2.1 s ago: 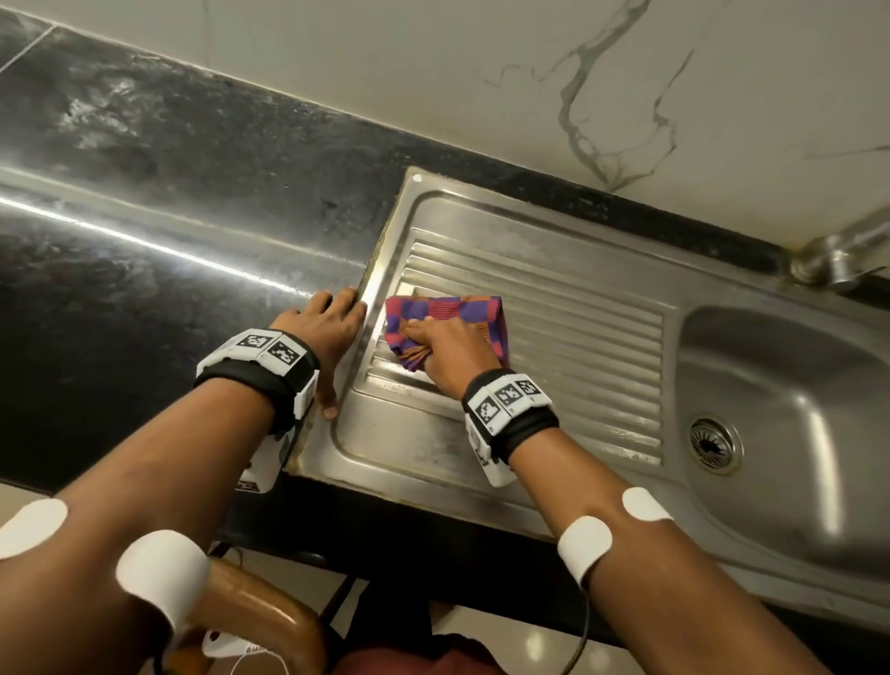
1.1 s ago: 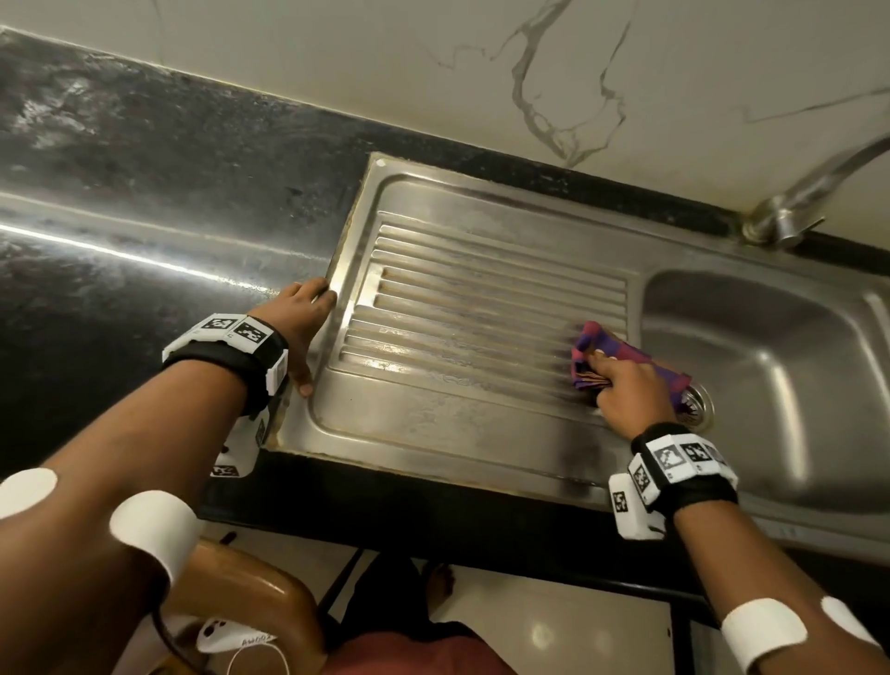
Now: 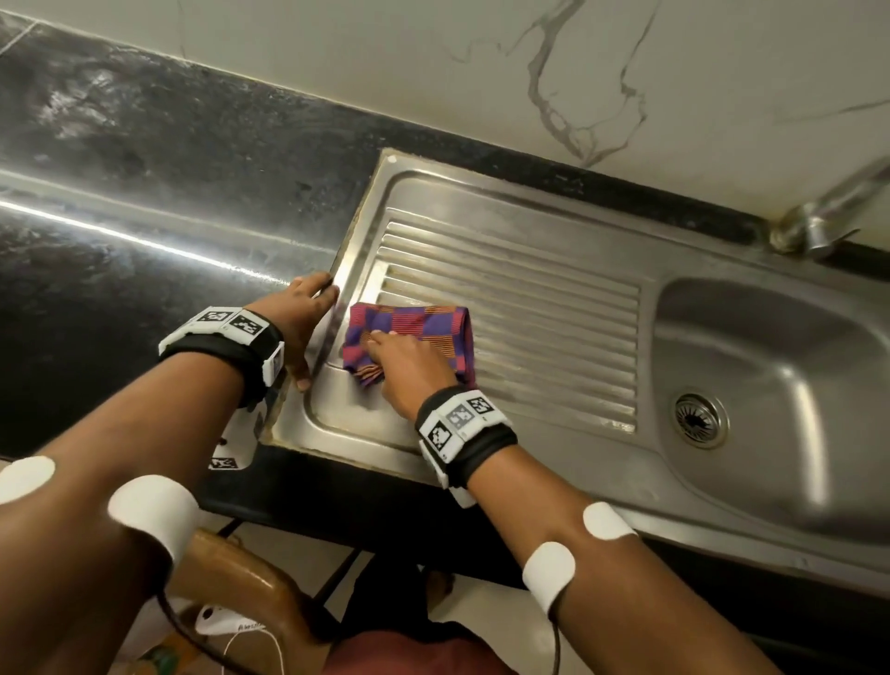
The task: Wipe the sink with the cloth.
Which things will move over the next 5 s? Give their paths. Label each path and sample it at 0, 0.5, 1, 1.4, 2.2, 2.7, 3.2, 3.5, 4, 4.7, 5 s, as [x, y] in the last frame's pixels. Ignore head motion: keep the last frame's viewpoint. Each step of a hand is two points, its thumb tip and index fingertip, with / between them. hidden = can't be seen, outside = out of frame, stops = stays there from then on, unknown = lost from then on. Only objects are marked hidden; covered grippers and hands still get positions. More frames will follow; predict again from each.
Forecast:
purple checkered cloth: [412, 338] [619, 393] [662, 424] [527, 391] [465, 392] [675, 461] [438, 448] [363, 424] [677, 513] [793, 541] [704, 521]
left hand: [301, 389]/[331, 284] [301, 394]/[334, 289] [301, 395]/[332, 291] [301, 395]/[335, 286] [300, 392]/[335, 285] [299, 394]/[334, 288] [300, 394]/[333, 291] [297, 389]/[331, 292] [399, 425]/[423, 354] [516, 566]/[530, 481] [503, 598]/[539, 477]
right hand: [393, 366]/[368, 348] [612, 426]/[576, 384] [653, 463]/[621, 419] [507, 418]/[479, 377] [443, 428]/[419, 386] [652, 494]/[622, 441] [411, 516]/[385, 443] [335, 482]/[314, 421] [663, 559]/[629, 497] [796, 598]/[740, 538] [685, 580]/[638, 515]

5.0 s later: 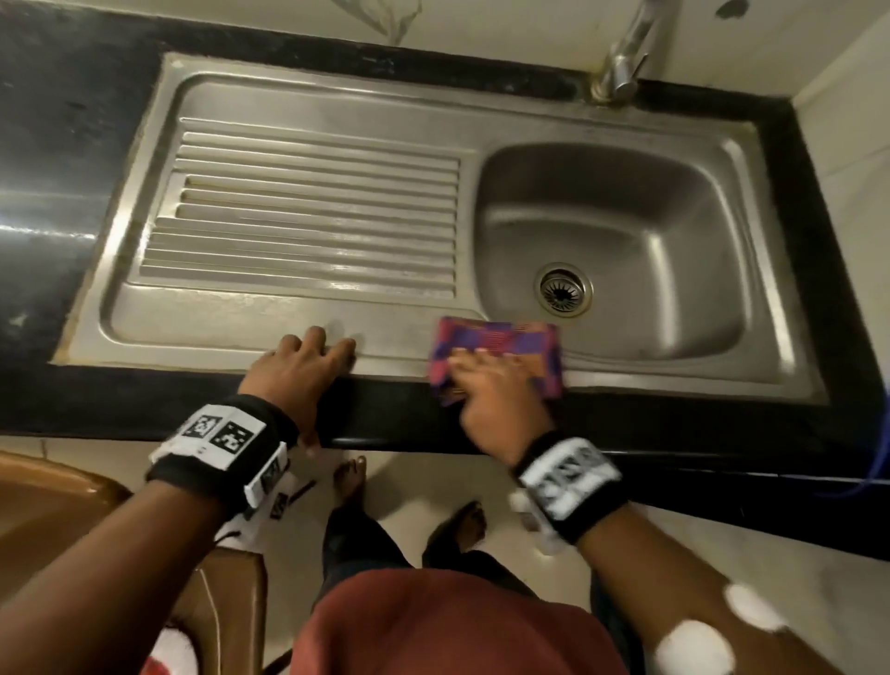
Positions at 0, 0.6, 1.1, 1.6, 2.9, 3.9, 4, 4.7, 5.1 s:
purple checkered cloth: [496, 355] [680, 379] [569, 363] [796, 370] [664, 352] [798, 327] [782, 297] [810, 324] [812, 354]
left hand: [312, 456]/[350, 349] [312, 460]/[348, 361] [514, 442]/[508, 355] [515, 452]/[499, 367] [436, 462]/[406, 365] [567, 474]/[566, 386] [570, 470]/[566, 387] [566, 462]/[568, 392] [575, 483]/[559, 399]
right hand: [472, 406]/[448, 365] [667, 423]/[633, 371] [548, 402]/[519, 359] [803, 400]/[762, 377] [667, 389]/[632, 364] [781, 355]/[750, 312] [763, 324]/[739, 287] [798, 348]/[768, 307] [801, 381]/[770, 338]

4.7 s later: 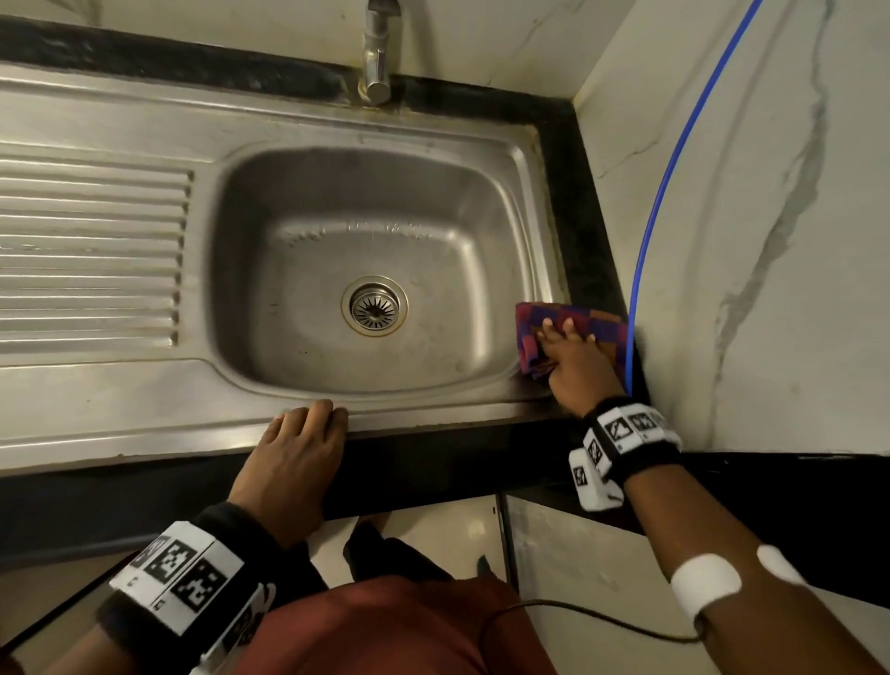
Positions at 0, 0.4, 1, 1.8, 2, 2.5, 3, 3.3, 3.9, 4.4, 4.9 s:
purple checkered cloth: [570, 337] [575, 367] [568, 325] [548, 231] [550, 233] [539, 169] [543, 149] [467, 131] [429, 133] [417, 135] [210, 105]
left hand: [295, 535]/[317, 444] [295, 563]/[307, 453] [428, 387]/[419, 363] [331, 162]/[333, 113] [321, 152]/[328, 120] [319, 158]/[326, 111] [318, 163]/[323, 117] [319, 161]/[325, 115] [191, 156]/[177, 121] [114, 180]/[96, 133] [115, 173]/[94, 134]
right hand: [560, 363]/[539, 321] [565, 396]/[543, 352] [553, 355]/[533, 315] [524, 257]/[516, 227] [527, 259]/[517, 228] [515, 193]/[505, 168] [513, 161]/[517, 132] [451, 155]/[438, 111] [409, 151]/[400, 110] [394, 153]/[396, 117] [192, 128]/[168, 89]

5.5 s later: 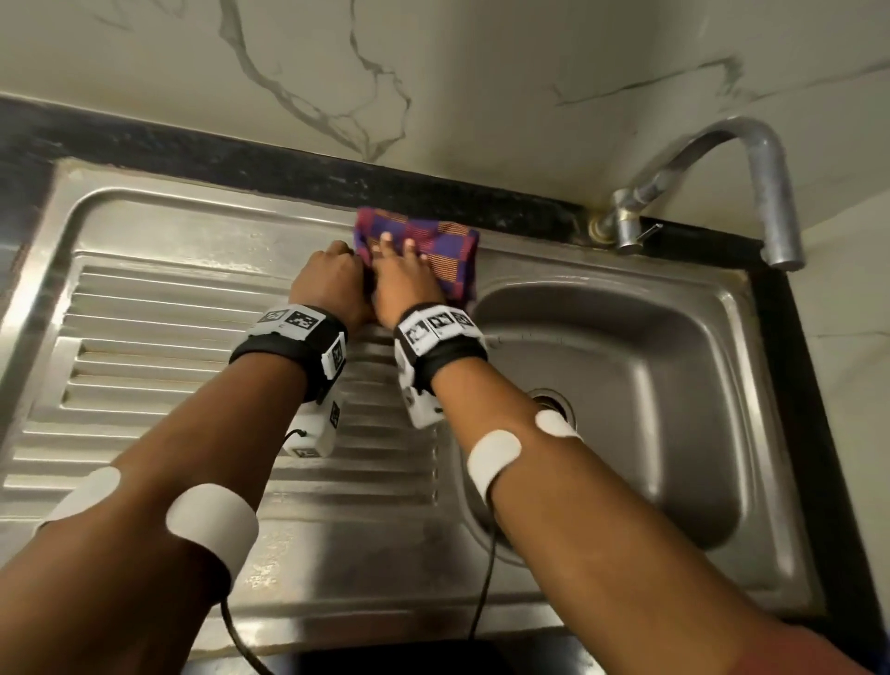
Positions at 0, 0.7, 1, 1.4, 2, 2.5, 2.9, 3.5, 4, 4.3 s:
purple checkered cloth: [416, 250] [528, 274] [427, 275] [606, 286] [685, 301] [746, 381] [750, 387] [768, 588] [523, 563] [512, 576]
left hand: [372, 300]/[360, 281] [382, 309]/[350, 270] [374, 305]/[356, 279] [462, 313]/[456, 283] [466, 310]/[459, 292] [460, 310]/[459, 296] [457, 309]/[454, 294] [459, 317]/[449, 288] [435, 353]/[439, 325] [341, 464]/[346, 423]
right hand: [389, 278]/[386, 235] [505, 303]/[492, 267] [413, 310]/[394, 268] [592, 317]/[569, 278] [660, 323]/[646, 289] [718, 402]/[702, 371] [728, 404]/[713, 379] [747, 617]/[725, 552] [521, 618]/[482, 547] [517, 635]/[468, 560]

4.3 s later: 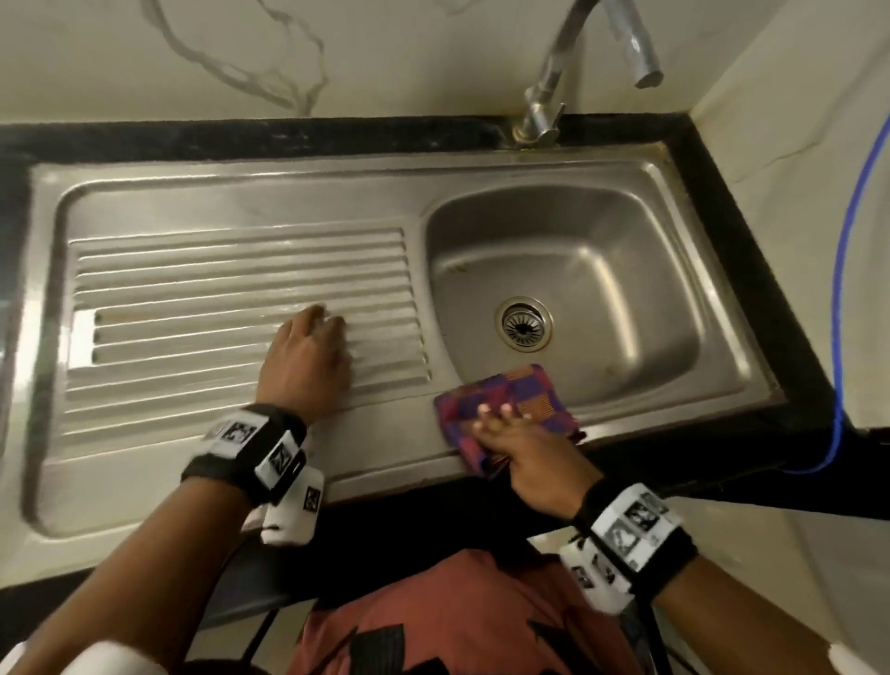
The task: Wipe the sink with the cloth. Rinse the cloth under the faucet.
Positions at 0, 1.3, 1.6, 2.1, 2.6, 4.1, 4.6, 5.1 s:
purple checkered cloth: [505, 415] [365, 270] [387, 340] [358, 441] [375, 378] [503, 328] [654, 276] [674, 250]
left hand: [340, 361]/[337, 332] [292, 469]/[250, 422] [290, 469]/[251, 422] [291, 468]/[256, 426] [347, 378]/[345, 359] [454, 257]/[464, 291] [542, 149]/[570, 111] [542, 114]/[542, 121]
right hand: [518, 455]/[466, 414] [367, 267]/[348, 248] [405, 370]/[355, 338] [387, 443]/[350, 435] [387, 325]/[365, 308] [522, 298]/[532, 270] [684, 242]/[684, 236] [710, 210]/[704, 214]

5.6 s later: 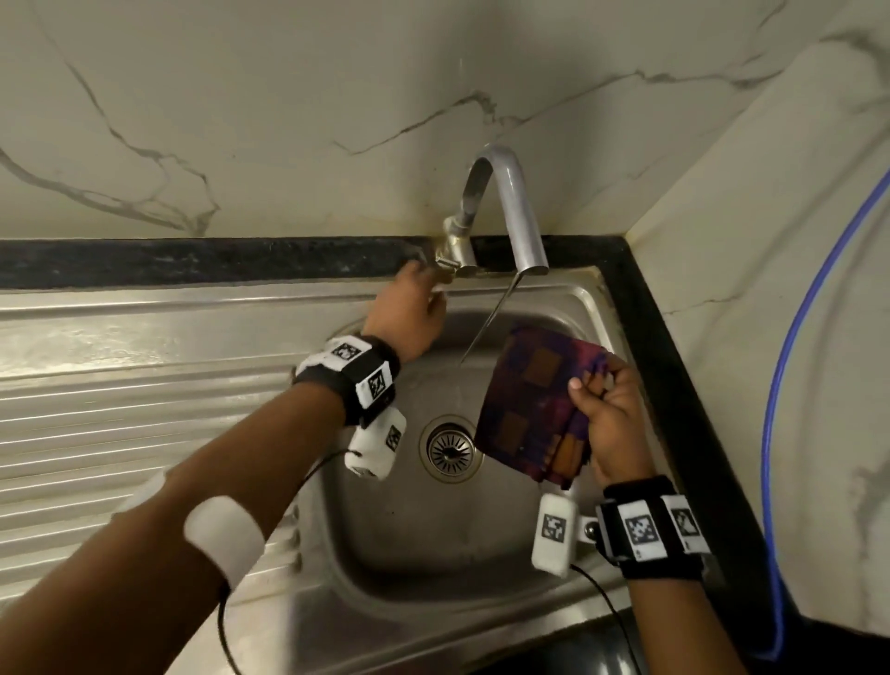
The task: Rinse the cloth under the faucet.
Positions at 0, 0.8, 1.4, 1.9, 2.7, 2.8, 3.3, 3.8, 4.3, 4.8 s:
purple checkered cloth: [542, 404] [476, 344] [469, 348] [474, 364] [484, 357] [485, 355] [471, 381] [485, 358] [473, 343] [507, 364]
left hand: [441, 294]/[450, 274] [446, 316]/[452, 320] [471, 339]/[436, 313] [466, 311]/[461, 318] [400, 317]/[431, 329] [399, 313]/[427, 330] [417, 369]/[425, 357] [466, 328]/[477, 320] [455, 325]/[443, 305] [452, 376]/[500, 307]
right hand: [567, 385]/[582, 356] [494, 340]/[506, 292] [476, 336]/[476, 315] [489, 318]/[466, 325] [538, 319]/[529, 328] [543, 315]/[532, 321] [522, 366]/[505, 354] [485, 356]/[486, 308] [474, 340]/[465, 310] [498, 363]/[478, 344]

